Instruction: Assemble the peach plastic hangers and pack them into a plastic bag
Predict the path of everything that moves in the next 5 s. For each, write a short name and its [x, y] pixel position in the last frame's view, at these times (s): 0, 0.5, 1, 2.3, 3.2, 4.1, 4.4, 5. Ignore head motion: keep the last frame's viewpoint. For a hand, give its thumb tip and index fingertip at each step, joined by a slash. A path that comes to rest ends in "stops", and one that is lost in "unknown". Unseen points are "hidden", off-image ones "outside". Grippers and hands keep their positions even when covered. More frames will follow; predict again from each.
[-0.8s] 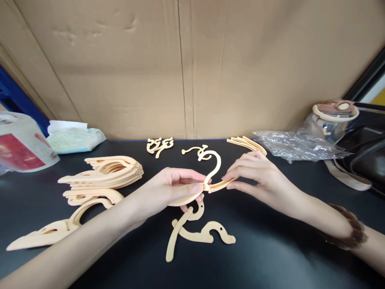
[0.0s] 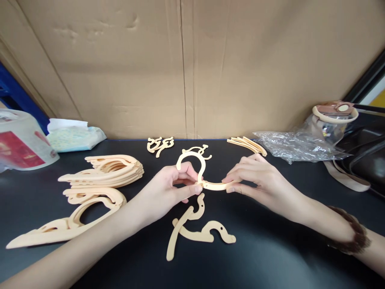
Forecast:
peach plastic hanger body with hook: [200, 183] [202, 188] [209, 166] [232, 187] [233, 176] [231, 183] [231, 185] [234, 191]
curved peach hanger arm: [223, 186] [220, 191] [228, 168] hidden hidden hidden [309, 203] [298, 200]
notched peach hanger extension: [182, 221] [182, 221] [182, 221] [182, 221] [186, 198] [188, 183] [188, 187] [188, 191]
left hand: [207, 186]/[196, 188] [207, 187]/[205, 192] [181, 157]/[186, 153] [213, 192]/[212, 197] [202, 177]/[199, 190] [208, 182]/[179, 192] [212, 193]/[178, 199] [210, 196]/[176, 203]
right hand: [227, 188]/[225, 188] [225, 192]/[221, 193] [233, 171]/[232, 171] [222, 199]/[214, 174] [227, 179]/[218, 175] [225, 188]/[215, 183] [224, 190]/[215, 186] [225, 197]/[212, 196]

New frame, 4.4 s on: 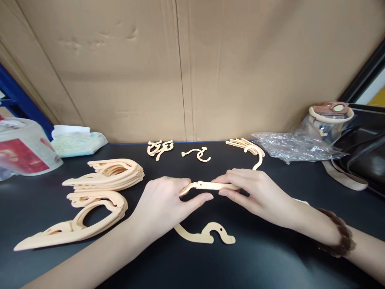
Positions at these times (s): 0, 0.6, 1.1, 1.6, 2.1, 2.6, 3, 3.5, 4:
peach plastic hanger body with hook: [229, 186] [231, 192] [230, 195] [239, 190] [232, 182] [231, 179] [230, 180] [233, 179] [221, 188]
curved peach hanger arm: [302, 202] [291, 199] [285, 198] [288, 183] [279, 170] [249, 171] [245, 175] [242, 181] [235, 171]
notched peach hanger extension: [186, 189] [187, 193] [189, 198] [193, 205] [190, 190] [175, 157] [199, 164] [195, 170] [192, 175]
left hand: [210, 194]/[177, 201] [208, 197]/[175, 205] [203, 201]/[182, 210] [203, 207]/[185, 215] [190, 193]/[189, 197] [186, 183]/[197, 186] [198, 186]/[205, 159] [206, 206]/[220, 180] [183, 182]/[200, 188]
right hand: [222, 191]/[213, 187] [223, 198]/[210, 197] [221, 201]/[212, 199] [220, 202]/[211, 202] [224, 196]/[221, 179] [231, 185]/[233, 171] [226, 185]/[224, 154] [221, 193]/[221, 148] [226, 187]/[220, 163]

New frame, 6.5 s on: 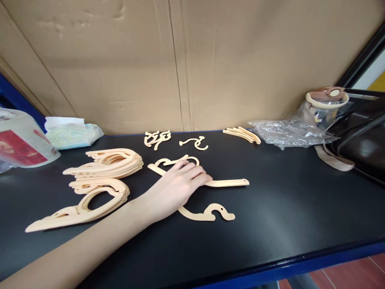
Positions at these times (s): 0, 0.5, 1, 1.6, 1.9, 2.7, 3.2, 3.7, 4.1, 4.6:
peach plastic hanger body with hook: [192, 177] [192, 177] [192, 177] [189, 176] [191, 181] [171, 193] [169, 197] [170, 189] [172, 180] [174, 177]
curved peach hanger arm: [224, 183] [224, 183] [224, 183] [214, 185] [216, 187] [208, 202] [212, 207] [209, 205] [205, 184] [199, 179]
notched peach hanger extension: [167, 162] [167, 162] [167, 162] [167, 162] [166, 164] [161, 174] [165, 175] [150, 167] [155, 161] [164, 153]
notched peach hanger extension: [208, 214] [208, 214] [208, 214] [217, 206] [236, 152] [224, 155] [225, 166] [220, 168] [221, 164] [224, 174]
left hand: [197, 179]/[210, 181] [197, 180]/[210, 182] [205, 184]/[208, 186] [206, 188]/[209, 186] [208, 192]/[210, 186] [210, 193]/[201, 198] [216, 209]/[216, 208] [212, 210]/[209, 208] [213, 185]/[206, 190] [209, 177]/[200, 184]

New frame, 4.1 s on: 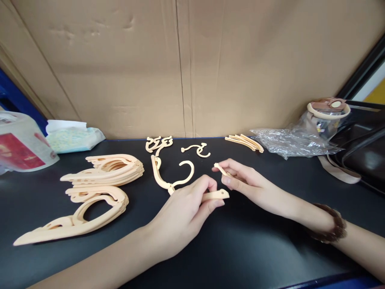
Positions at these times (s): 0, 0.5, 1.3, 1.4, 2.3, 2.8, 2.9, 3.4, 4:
peach plastic hanger body with hook: [174, 189] [178, 187] [184, 191] [184, 191] [186, 192] [189, 189] [191, 189] [218, 179] [214, 188]
curved peach hanger arm: [209, 195] [203, 190] [202, 198] [203, 200] [207, 202] [215, 206] [214, 206] [234, 178] [225, 183]
notched peach hanger extension: [158, 169] [167, 162] [171, 164] [169, 166] [163, 170] [166, 170] [166, 170] [194, 173] [197, 188]
notched peach hanger extension: [225, 173] [229, 185] [242, 195] [242, 197] [237, 186] [216, 188] [217, 189] [244, 169] [210, 176]
left hand: [218, 196]/[211, 202] [214, 189]/[205, 195] [218, 200]/[213, 198] [218, 202]/[213, 197] [219, 206]/[219, 204] [222, 208]/[228, 203] [217, 198]/[215, 194] [175, 179]/[192, 162] [205, 196]/[209, 175]
right hand: [222, 178]/[215, 175] [227, 193]/[222, 187] [234, 221]/[231, 201] [235, 223]/[231, 204] [234, 209]/[228, 186] [224, 198]/[225, 201] [225, 213]/[230, 204] [249, 168]/[242, 173] [226, 196]/[217, 172]

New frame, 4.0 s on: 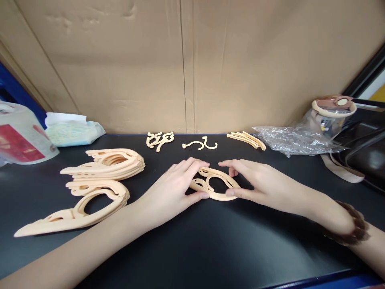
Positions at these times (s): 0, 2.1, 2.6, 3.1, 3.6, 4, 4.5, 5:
peach plastic hanger body with hook: [215, 185] hidden hidden [77, 203] stops
peach plastic hanger hook: [194, 143] [194, 143] [194, 143] [194, 143] [197, 141] [228, 195] stops
curved peach hanger arm: hidden hidden hidden hidden [236, 134] [236, 138] [229, 165] [218, 195]
curved peach hanger arm: hidden hidden hidden hidden [240, 131] [240, 135] [235, 161] [216, 182]
notched peach hanger extension: hidden [164, 140] [164, 140] [164, 140] [164, 140] [164, 140] [173, 145] [193, 187]
right hand: [228, 192]/[219, 169] [228, 222]/[213, 204] [227, 220]/[212, 205] [235, 166]/[229, 160] [233, 148]/[230, 138] [239, 145]/[238, 142] [232, 177]/[228, 167] [226, 209]/[213, 196]

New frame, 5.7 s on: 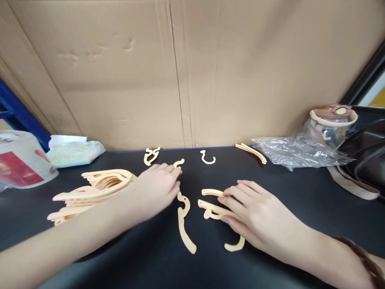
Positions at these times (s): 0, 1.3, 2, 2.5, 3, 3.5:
peach plastic hanger hook: [235, 233] [219, 244] [208, 285] [232, 185] [232, 194] [228, 204]
curved peach hanger arm: [220, 210] [223, 206] [235, 217] [224, 212] [219, 213] [216, 220]
curved peach hanger arm: [220, 193] [226, 199] stops
notched peach hanger extension: [174, 167] hidden [156, 266] stops
right hand: [226, 213]/[222, 210] [226, 240]/[223, 237] outside/[221, 288] [233, 199]/[243, 200] [236, 226]/[254, 210] [234, 226]/[251, 223]

